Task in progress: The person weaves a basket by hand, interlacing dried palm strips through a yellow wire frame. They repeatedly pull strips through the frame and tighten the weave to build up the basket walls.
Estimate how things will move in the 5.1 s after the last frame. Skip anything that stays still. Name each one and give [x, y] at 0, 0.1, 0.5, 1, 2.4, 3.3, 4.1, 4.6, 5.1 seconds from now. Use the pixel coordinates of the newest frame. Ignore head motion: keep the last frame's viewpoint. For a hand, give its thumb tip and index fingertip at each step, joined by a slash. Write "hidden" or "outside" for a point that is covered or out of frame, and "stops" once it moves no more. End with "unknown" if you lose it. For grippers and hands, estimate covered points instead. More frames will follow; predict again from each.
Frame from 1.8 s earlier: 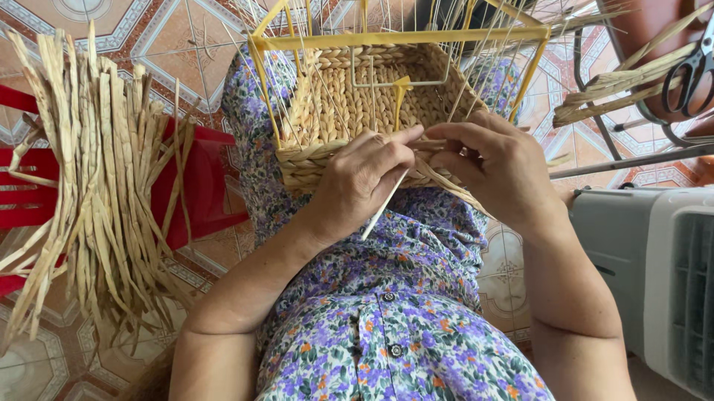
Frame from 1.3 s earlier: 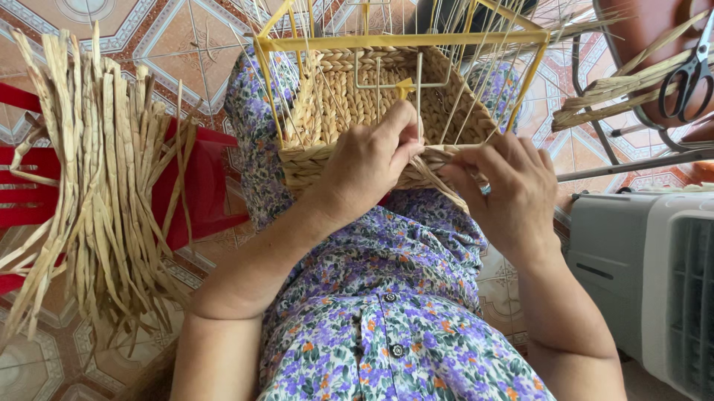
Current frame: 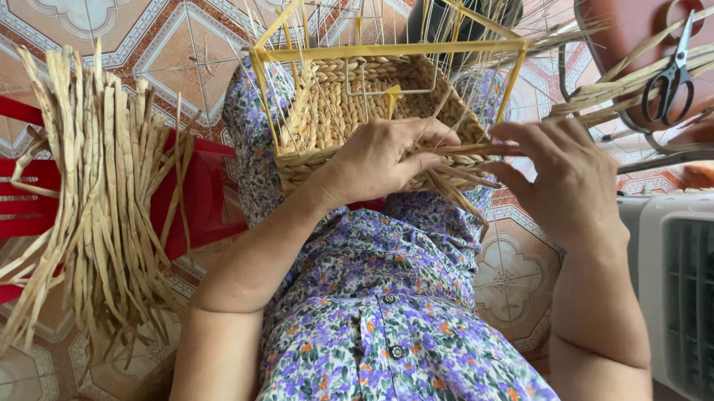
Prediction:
long dried palm strip: [457, 197] [456, 197] [456, 194] [529, 183] [479, 156] [507, 159] [575, 156] [486, 183] [493, 177]
dried palm strip: [474, 149] [469, 157] [518, 161] [474, 143] [456, 183] [458, 190] [482, 174] [484, 160] [483, 166]
left hand: [437, 161]/[446, 146] [429, 146]/[435, 149] [424, 152]/[416, 125] [454, 145]/[444, 141] [449, 145]/[443, 145] [449, 149]/[449, 125] [464, 145]/[460, 138] [485, 138]/[485, 135] [488, 170]/[486, 156]
right hand: [487, 165]/[498, 134] [485, 171]/[493, 150] [448, 210]/[481, 161] [516, 158]/[518, 138] [460, 189]/[470, 165] [470, 225]/[475, 210] [467, 171]/[476, 167] [501, 165]/[509, 159] [483, 182]/[492, 174]

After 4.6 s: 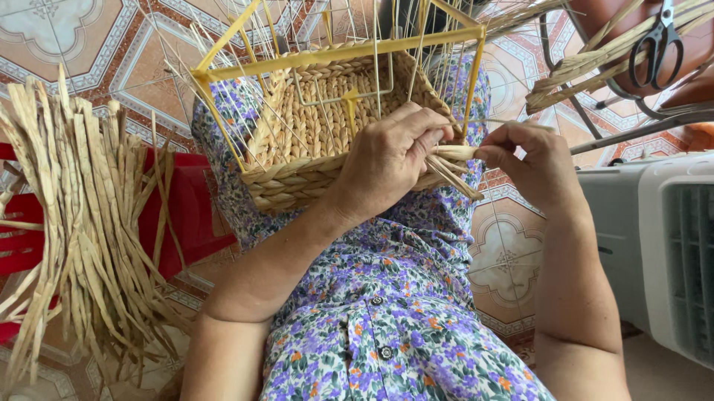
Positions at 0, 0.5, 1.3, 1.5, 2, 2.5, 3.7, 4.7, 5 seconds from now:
long dried palm strip: [455, 178] [465, 169] [469, 174] [474, 169] [476, 169] [484, 187] [470, 132] [463, 63] [451, 79]
dried palm strip: [455, 151] [453, 158] [474, 46] [451, 29] [489, 105] [519, 132] [558, 175] [515, 180] [502, 206]
left hand: [447, 131]/[448, 128] [457, 163]/[455, 148] [440, 127]/[437, 131] [445, 126]/[444, 130] [438, 129]/[442, 125] [451, 155]/[474, 140] [445, 139]/[450, 134] [454, 114]/[438, 97] [447, 127]/[432, 85]
right hand: [476, 153]/[484, 145] [455, 175]/[463, 166] [473, 114]/[471, 86] [480, 114]/[473, 103] [513, 84]/[505, 85] [595, 103]/[579, 101] [484, 130]/[481, 123] [467, 130]/[473, 100] [457, 154]/[475, 124]

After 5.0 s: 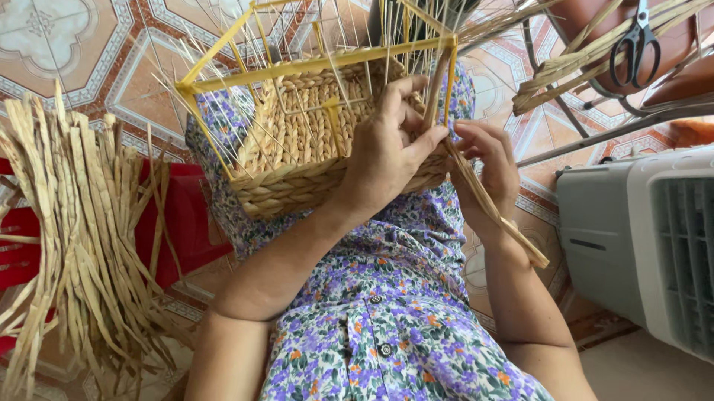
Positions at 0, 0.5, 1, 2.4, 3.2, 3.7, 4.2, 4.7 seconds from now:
long dried palm strip: [436, 89] [407, 211] [405, 201] [416, 194] [451, 122] [365, 191] [317, 137] [263, 77]
dried palm strip: [491, 209] [509, 210] [519, 184] [243, 188] [222, 217] [214, 234] hidden hidden
left hand: [435, 134]/[419, 95] [397, 196]/[408, 164] [443, 143]/[432, 129] [387, 238]/[363, 154] [423, 140]/[418, 135] [350, 172]/[337, 173] [356, 179]/[371, 159] [410, 142]/[414, 129]
right hand: [445, 160]/[462, 131] [441, 144]/[435, 125] [450, 130]/[456, 117] [447, 123]/[450, 107] [435, 141]/[435, 136] [422, 141]/[424, 139] [412, 172]/[406, 148] [417, 147]/[420, 138]

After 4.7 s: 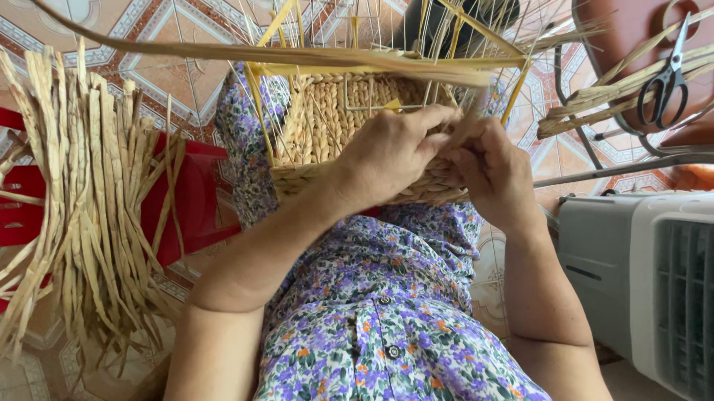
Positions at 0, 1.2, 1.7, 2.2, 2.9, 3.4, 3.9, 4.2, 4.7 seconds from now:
long dried palm strip: [312, 56] hidden [262, 223] [374, 181] stops
wide tan palm strip: hidden hidden hidden hidden [157, 168] [164, 164] [234, 232] [256, 221] [229, 250]
thin dried palm strip: hidden hidden hidden hidden hidden hidden [15, 261] outside [57, 177]
left hand: [453, 143]/[456, 130] [392, 151]/[405, 126] [390, 167]/[378, 155] [324, 175]/[325, 156] [182, 197]/[158, 196] [155, 192]/[155, 189] [159, 216]/[165, 209] outside [370, 236]/[367, 186]
right hand: [455, 148]/[460, 141] [420, 146]/[423, 140] [413, 155]/[410, 151] [438, 146]/[442, 118] [479, 143]/[475, 140] [400, 170]/[389, 169] [264, 222]/[264, 206] [400, 184]/[408, 177] [396, 227]/[397, 209]

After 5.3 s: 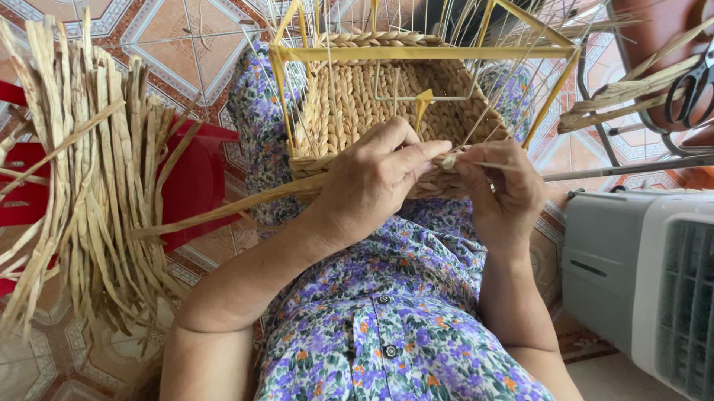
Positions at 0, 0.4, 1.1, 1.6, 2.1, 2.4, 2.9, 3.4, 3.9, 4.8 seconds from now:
long dried palm strip: [316, 192] [255, 214] [263, 224] [313, 136] [371, 35] [378, 12] [470, 25] [419, 96] [396, 111] [378, 117]
wide tan palm strip: [284, 192] [290, 201] [275, 196] [224, 227] [239, 244] [240, 232] [257, 217] [250, 208] [255, 215] [356, 188]
left hand: [435, 171]/[444, 148] [441, 179]/[450, 158] [427, 148]/[426, 145] [374, 166]/[377, 158] [405, 177]/[396, 152] [405, 139]/[402, 122] [394, 124]/[396, 120] [361, 146]/[367, 153] [369, 153]/[356, 153] [309, 157]/[324, 161]
right hand: [462, 163]/[471, 158] [457, 177]/[470, 172] [456, 156]/[459, 157] [455, 144]/[454, 137] [434, 137]/[451, 118] [437, 147]/[426, 124] [418, 156]/[410, 138] [433, 141]/[421, 129] [455, 140]/[456, 120] [443, 135]/[443, 101]

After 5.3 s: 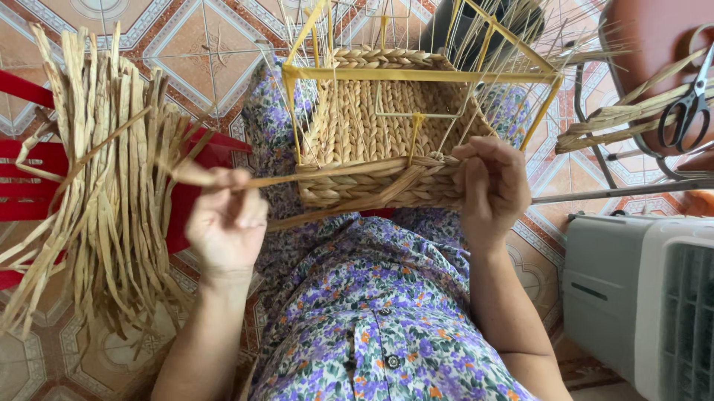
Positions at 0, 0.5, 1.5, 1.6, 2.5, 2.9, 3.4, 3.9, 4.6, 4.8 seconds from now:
long dried palm strip: [290, 178] [343, 166] [317, 172] [316, 173] [312, 161] [313, 167] [307, 165] [234, 226] [251, 199] [352, 173]
wide tan palm strip: [335, 209] [365, 201] [292, 261] [291, 258] hidden hidden [398, 154] [181, 101] [186, 130] [197, 170]
left hand: [218, 188]/[223, 189] [340, 222]/[335, 210] [418, 195]/[408, 175] [413, 203]/[410, 184] [412, 170]/[402, 167] [411, 170]/[393, 155] [389, 166]/[394, 151] [376, 173]/[352, 157] [363, 167]/[356, 157] [337, 166]/[328, 153]
right hand: [478, 157]/[480, 142] [433, 153]/[432, 146] [430, 152]/[433, 140] [434, 155]/[432, 138] [424, 155]/[424, 141] [425, 154]/[430, 139] [426, 158]/[425, 141] [393, 157]/[395, 147] [399, 161]/[384, 149] [397, 146]/[406, 145]

